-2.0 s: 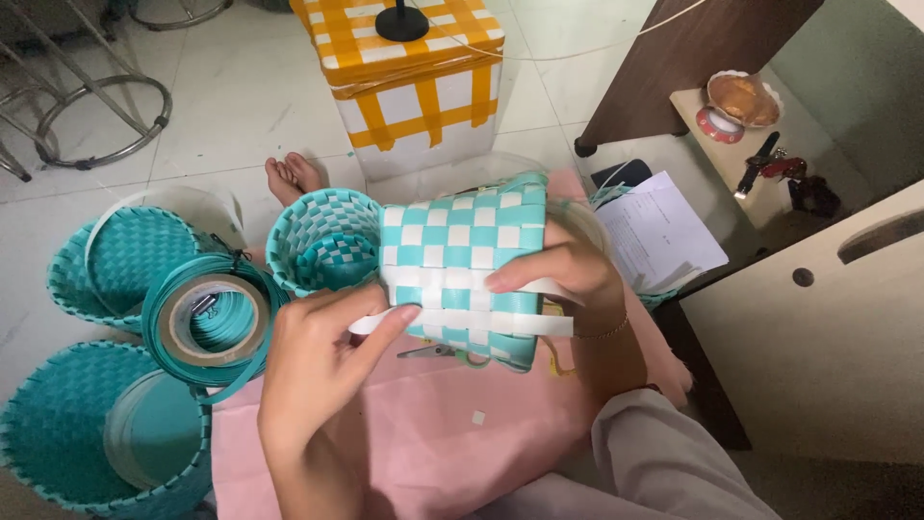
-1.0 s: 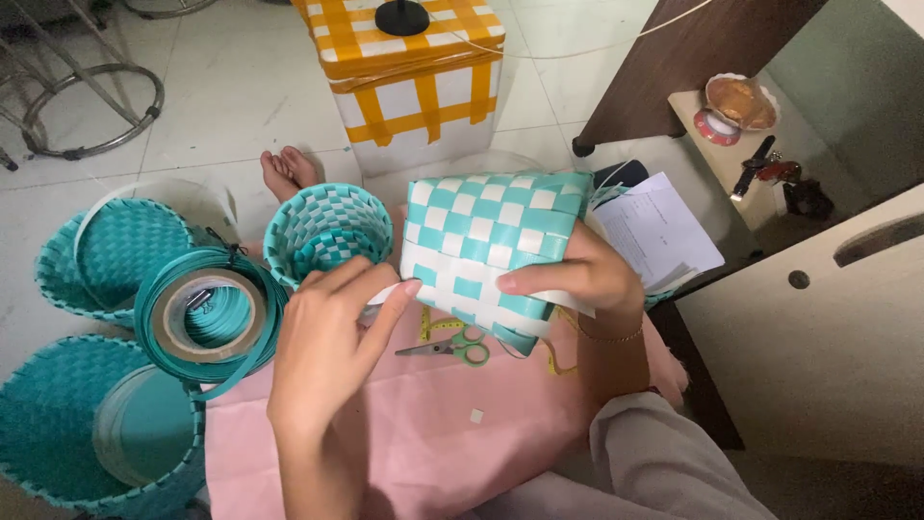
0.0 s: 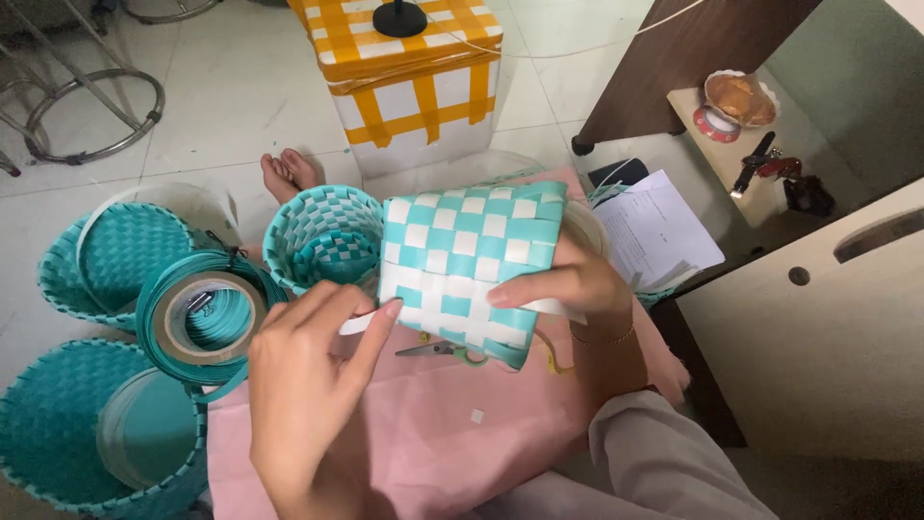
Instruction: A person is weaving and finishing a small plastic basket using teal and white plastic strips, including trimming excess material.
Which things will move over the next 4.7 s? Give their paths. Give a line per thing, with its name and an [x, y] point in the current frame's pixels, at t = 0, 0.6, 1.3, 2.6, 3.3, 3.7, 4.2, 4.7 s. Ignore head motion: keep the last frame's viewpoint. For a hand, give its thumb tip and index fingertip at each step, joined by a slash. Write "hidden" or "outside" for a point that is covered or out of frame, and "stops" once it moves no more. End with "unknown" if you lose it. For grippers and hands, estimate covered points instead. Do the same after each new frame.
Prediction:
teal and white checkered woven basket: [469, 269] [472, 299] [483, 269] [477, 269] [488, 274] [479, 266] [490, 266] [494, 266]
long white plastic strip: [361, 324] [362, 378] [371, 314] [329, 344] [350, 352] [328, 351] stops
left hand: [391, 313]/[371, 325] [397, 378]/[387, 385] [407, 313]/[381, 321] [387, 330]/[337, 355] [357, 354]/[311, 376] [381, 351]/[341, 361] [359, 354]/[318, 376] [349, 362]/[308, 378]
right hand: [511, 299]/[482, 242] [535, 304]/[532, 297] [510, 315]/[489, 243] [532, 296]/[509, 255] [517, 302]/[536, 292] [538, 280]/[538, 271] [542, 286]/[557, 274] [542, 277]/[562, 272]

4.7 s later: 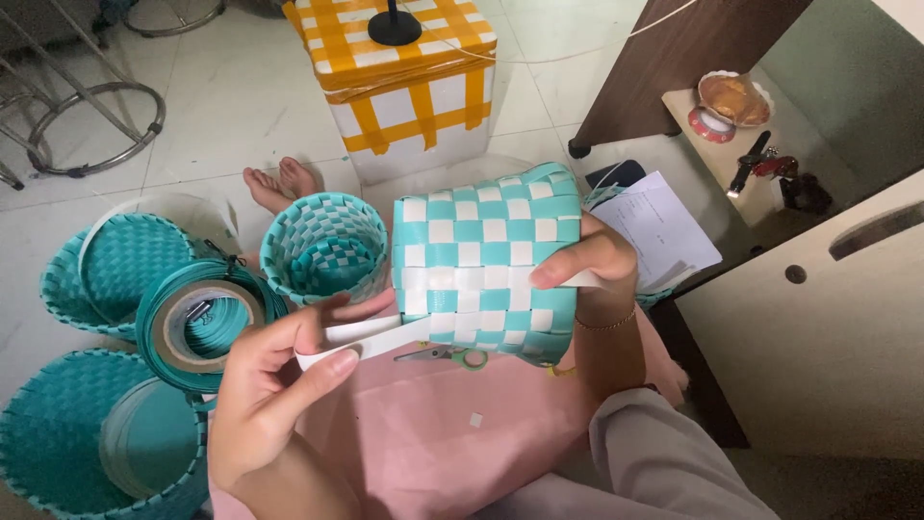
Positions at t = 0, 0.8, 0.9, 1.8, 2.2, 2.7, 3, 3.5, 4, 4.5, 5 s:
teal and white checkered woven basket: [487, 266] [476, 246] [477, 241] [454, 236] [454, 239] [456, 238] [458, 239] [430, 238] [342, 330] [365, 395] [359, 379]
long white plastic strip: [329, 354] [316, 284] [310, 262] [270, 250] [253, 250] [300, 313] [415, 309] [365, 302] [123, 282] [184, 235] [187, 243]
left hand: [344, 362]/[304, 379] [372, 291]/[294, 272] [361, 280]/[299, 279] [325, 245]/[316, 263] [287, 255]/[284, 269] [257, 336]/[286, 238] [343, 266]/[300, 229] [304, 223]/[335, 204] [196, 238]/[248, 240] [289, 241]/[323, 255] [266, 235]/[302, 245]
right hand: [535, 276]/[553, 271] [506, 260]/[513, 246] [518, 251]/[511, 237] [486, 272]/[469, 203] [491, 272]/[471, 205] [493, 262]/[472, 206] [487, 269]/[472, 204] [457, 281]/[441, 226] [536, 348]/[466, 333] [438, 327]/[371, 272] [431, 335]/[340, 243]

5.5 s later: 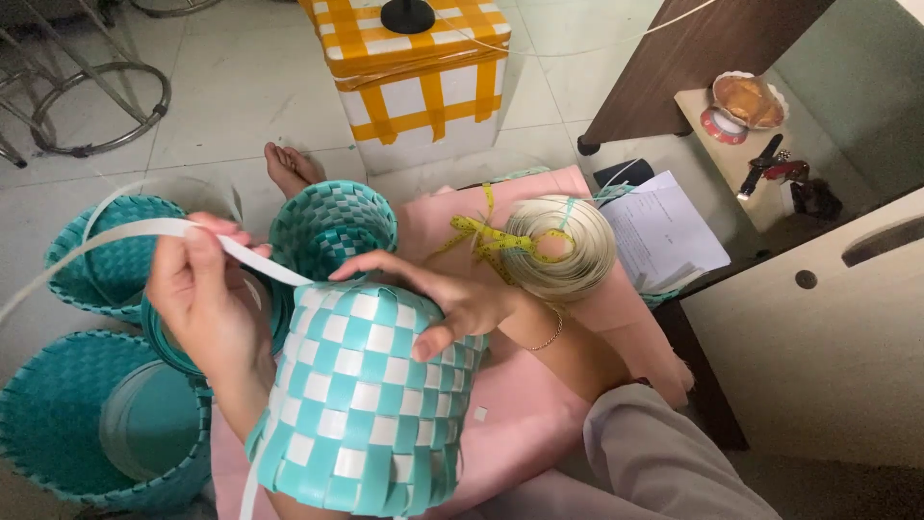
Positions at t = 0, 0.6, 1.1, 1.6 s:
teal and white checkered woven basket: [372, 397] [412, 416] [476, 385] [499, 221]
long white plastic strip: [166, 227] [157, 323] hidden hidden
left hand: [188, 233]/[215, 226] [11, 320]/[30, 305] unknown
right hand: [425, 362]/[342, 279] [439, 385]/[351, 317] [496, 371]/[409, 301] [533, 170]/[504, 161]

